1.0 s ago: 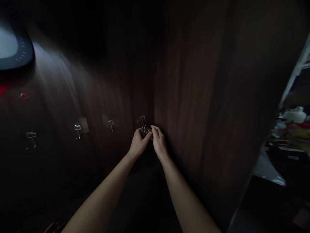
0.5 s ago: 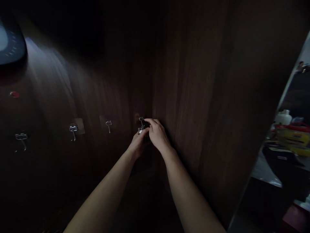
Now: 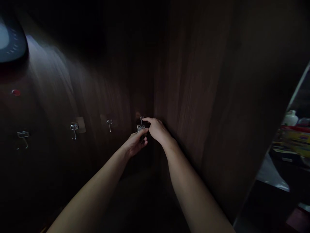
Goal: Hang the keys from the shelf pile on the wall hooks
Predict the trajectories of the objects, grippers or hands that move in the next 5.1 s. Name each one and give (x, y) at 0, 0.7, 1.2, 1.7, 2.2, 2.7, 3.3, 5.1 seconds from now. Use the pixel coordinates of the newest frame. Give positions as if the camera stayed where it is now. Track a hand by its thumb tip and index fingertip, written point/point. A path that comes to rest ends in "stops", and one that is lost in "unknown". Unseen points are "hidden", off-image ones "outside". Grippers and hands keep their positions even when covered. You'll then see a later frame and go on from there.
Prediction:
bunch of metal keys: (141, 129) (143, 130) (126, 134) hidden hidden hidden hidden hidden
left hand: (149, 130)/(148, 132) (150, 137)/(147, 133) (130, 137)/(128, 138) unknown
right hand: (149, 126)/(142, 119) (150, 124)/(141, 120) (152, 127)/(142, 121) (148, 132)/(140, 123) outside outside (83, 224)/(77, 216) (85, 201)/(84, 208)

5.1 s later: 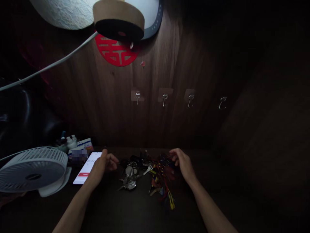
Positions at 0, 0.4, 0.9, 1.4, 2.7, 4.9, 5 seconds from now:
silver keys with round fob: (129, 178) (129, 178) (134, 181) (136, 186) stops
left hand: (107, 149)/(118, 163) (132, 158)/(135, 156) (139, 164)/(144, 158) (144, 171)/(143, 173) (146, 169)/(150, 165) unknown
right hand: (177, 149)/(170, 154) (172, 156)/(168, 154) (172, 159)/(164, 157) (164, 163)/(160, 163) (153, 165)/(152, 168) (187, 112)/(190, 113) (187, 113)/(189, 114)

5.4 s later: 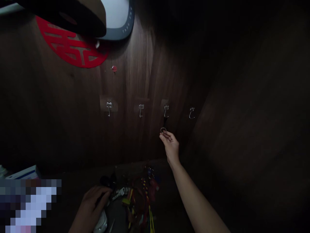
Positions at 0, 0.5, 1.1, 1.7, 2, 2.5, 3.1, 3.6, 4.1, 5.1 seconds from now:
keys with yellow tag: (126, 201) (126, 201) (126, 201) (126, 198) (128, 197) (128, 197) (128, 197) (128, 197) (128, 198) (142, 138)
left hand: (111, 194)/(112, 193) (110, 194)/(112, 194) (105, 190)/(109, 188) (119, 201)/(124, 194) (113, 198)/(117, 194) (114, 194)/(118, 188) (112, 193)/(116, 186) (113, 189)/(116, 186) (112, 195)/(118, 192) unknown
right hand: (161, 136)/(163, 133) (148, 171)/(146, 170) (131, 194)/(123, 191) (135, 194)/(131, 196) (138, 187)/(135, 189) (138, 190)/(131, 190) (139, 181)/(139, 185) (142, 180)/(140, 181) (135, 196)/(134, 195) (144, 131)/(144, 133)

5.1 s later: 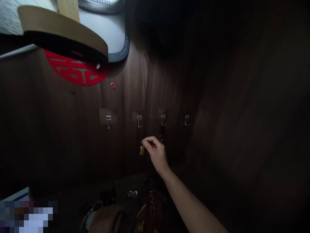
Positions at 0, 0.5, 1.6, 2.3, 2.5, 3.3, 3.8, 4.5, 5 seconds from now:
keys with yellow tag: (142, 149) (135, 133) (138, 134) stops
keys with red and yellow braided cord: (152, 202) (152, 202) (152, 202) (154, 222) (154, 220) (139, 215) (133, 211) stops
right hand: (144, 141)/(144, 143) (140, 127)/(139, 128) (152, 183)/(148, 182) (148, 199)/(152, 195) (148, 198)/(148, 194) (137, 201)/(134, 197) (133, 211)/(129, 198) (135, 204)/(132, 206) (134, 210)/(128, 199)

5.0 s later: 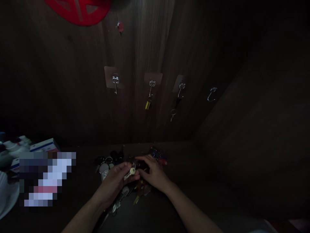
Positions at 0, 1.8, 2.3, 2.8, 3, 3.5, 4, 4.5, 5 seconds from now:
keys with red and yellow braided cord: (137, 172) (186, 110) (176, 113) stops
right hand: (139, 169)/(135, 160) (187, 104)/(186, 101) (170, 130)/(170, 128) (142, 156)/(138, 157) (133, 168)/(128, 162) (135, 162)/(128, 159) (132, 168)/(128, 156) (133, 165)/(131, 159) (137, 158)/(135, 159)

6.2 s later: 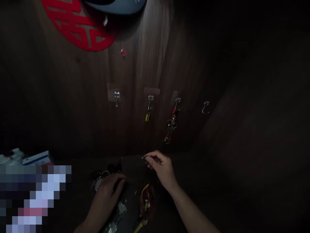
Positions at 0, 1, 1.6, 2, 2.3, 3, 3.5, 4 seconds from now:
small dark keys on a ring: (146, 161) (149, 113) stops
left hand: (124, 180)/(127, 180) (125, 184)/(128, 185) (124, 182)/(127, 182) (124, 183)/(128, 182) (124, 184)/(128, 182) (131, 189)/(135, 181) (131, 186)/(134, 178) (125, 176)/(127, 171)
right hand: (146, 157)/(145, 157) (152, 108)/(149, 106) (152, 115)/(149, 109) (148, 156)/(143, 156) (144, 173)/(140, 173) (135, 178)/(136, 182) (134, 174)/(135, 175) (133, 179)/(133, 173)

